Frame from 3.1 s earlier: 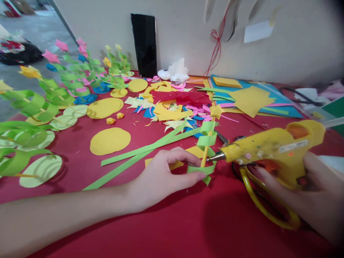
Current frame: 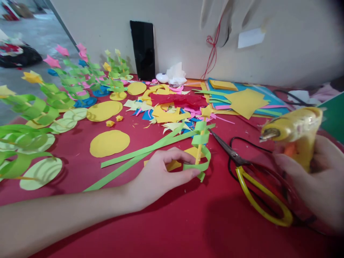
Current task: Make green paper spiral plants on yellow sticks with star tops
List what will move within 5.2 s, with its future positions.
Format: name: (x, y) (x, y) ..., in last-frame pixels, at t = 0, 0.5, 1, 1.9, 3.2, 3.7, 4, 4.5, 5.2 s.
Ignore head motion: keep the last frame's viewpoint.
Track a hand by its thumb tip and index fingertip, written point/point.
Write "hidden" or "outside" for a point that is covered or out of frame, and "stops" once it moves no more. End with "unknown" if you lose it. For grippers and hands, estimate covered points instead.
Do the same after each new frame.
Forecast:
yellow hot glue gun: (298, 130) (263, 130) (279, 136) stops
green paper spiral on yellow stick with star top: (201, 143) (199, 141) (204, 133) (204, 147) (205, 150) (208, 150) (211, 149) (213, 147) (214, 147)
left hand: (200, 171)/(194, 167) (200, 170)/(192, 166) (206, 169)/(197, 163) (212, 187)/(203, 178) (213, 189)/(195, 172) (213, 189)/(194, 173) (214, 188)/(197, 174) (213, 187)/(196, 180) (206, 177)/(192, 174)
right hand: (270, 151)/(286, 149) (255, 141)/(268, 145) (226, 163)/(224, 166) (209, 177)/(210, 171) (204, 185)/(209, 182) (210, 186)/(209, 180) (208, 188)/(210, 180) (206, 186)/(208, 177) (210, 180)/(206, 177)

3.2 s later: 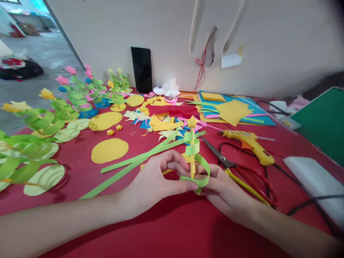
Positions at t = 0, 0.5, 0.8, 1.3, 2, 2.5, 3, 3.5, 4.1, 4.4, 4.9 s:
green paper spiral on yellow stick with star top: (192, 153) (195, 153) (197, 152) (199, 150) (199, 150) (199, 150) (199, 150) (196, 152) (195, 153) (195, 153) (197, 150)
left hand: (199, 185)/(185, 172) (199, 185)/(184, 173) (200, 184)/(187, 174) (199, 183)/(186, 178) (193, 175)/(182, 173) (192, 170)/(182, 171) (191, 167)/(182, 168) (195, 170)/(182, 167) (192, 168)/(179, 168) (191, 166)/(182, 171) (168, 145)/(175, 155)
right hand: (192, 182)/(196, 180) (196, 181)/(196, 178) (195, 183)/(197, 178) (194, 183)/(196, 176) (196, 178)/(194, 175) (196, 177)/(193, 177) (195, 178)/(193, 176) (194, 180)/(191, 177) (192, 183)/(190, 178) (192, 181)/(189, 176) (192, 175)/(196, 180)

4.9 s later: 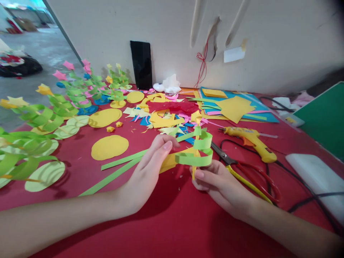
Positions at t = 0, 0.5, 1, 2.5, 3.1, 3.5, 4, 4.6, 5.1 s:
green paper spiral on yellow stick with star top: (198, 146) (198, 145) (197, 145) (195, 151) (192, 153) stops
left hand: (169, 141)/(176, 151) (178, 178)/(199, 170) (177, 178)/(199, 164) (183, 161)/(177, 148) (187, 160)/(180, 152) (187, 160)/(180, 155) (185, 161)/(180, 156) stops
right hand: (193, 172)/(197, 177) (197, 172)/(199, 174) (194, 171)/(193, 170) (192, 179)/(190, 175) (191, 181)/(185, 175) stops

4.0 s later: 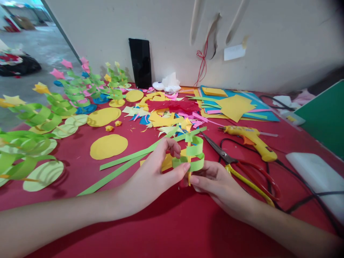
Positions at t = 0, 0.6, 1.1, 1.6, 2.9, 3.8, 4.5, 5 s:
green paper spiral on yellow stick with star top: (191, 151) (191, 150) (190, 151) (191, 151) (189, 150) (190, 150) (192, 141) (192, 133)
left hand: (184, 160)/(180, 155) (187, 161)/(179, 157) (185, 159)/(180, 157) (186, 158)/(180, 158) (187, 161)/(183, 161) (188, 162)/(185, 160) (178, 156)/(171, 174) (175, 152)/(179, 164)
right hand: (190, 179)/(184, 176) (190, 178)/(186, 176) (190, 179)/(186, 176) (189, 179)/(184, 176) (190, 178)/(187, 176) (190, 177)/(187, 175) (200, 162)/(199, 164) (212, 144)/(208, 146)

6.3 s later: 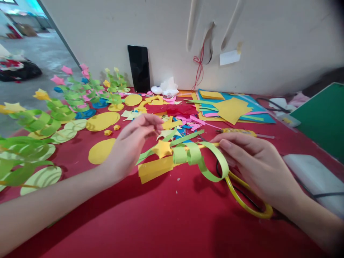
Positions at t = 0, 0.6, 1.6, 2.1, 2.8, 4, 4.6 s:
green paper spiral on yellow stick with star top: (192, 153) (195, 159) (192, 170) (191, 170) (191, 170) (192, 176) (182, 150)
left hand: (154, 129)/(163, 127) (180, 171)/(189, 179) (177, 163)/(183, 171) (182, 164)/(183, 170) (179, 163)/(176, 172) (181, 171)/(182, 180) (186, 187)/(198, 191)
right hand: (220, 143)/(213, 144) (217, 154)/(212, 155) (209, 166)/(204, 167) (211, 166)/(205, 167) (211, 170)/(206, 167) (209, 176)/(205, 175) (214, 156)/(208, 160)

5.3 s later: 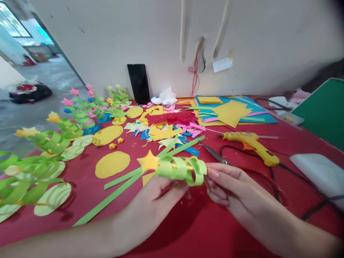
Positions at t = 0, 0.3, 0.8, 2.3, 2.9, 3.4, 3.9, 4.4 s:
green paper spiral on yellow stick with star top: (178, 168) (181, 186) (183, 224) (183, 233) (179, 234) (171, 238) (170, 236) (170, 234)
left hand: (188, 181)/(203, 184) (186, 179)/(200, 168) (187, 198)/(198, 196) (183, 195)/(188, 200) (181, 182)/(185, 186) (183, 183)/(188, 189) (186, 187)/(190, 197) (188, 187)/(191, 195)
right hand: (208, 172)/(212, 185) (208, 174)/(204, 184) (199, 191)/(201, 204) (201, 197)/(201, 209) (196, 204)/(192, 215) (195, 217)/(191, 221) (196, 214)/(194, 221) (193, 208)/(195, 220)

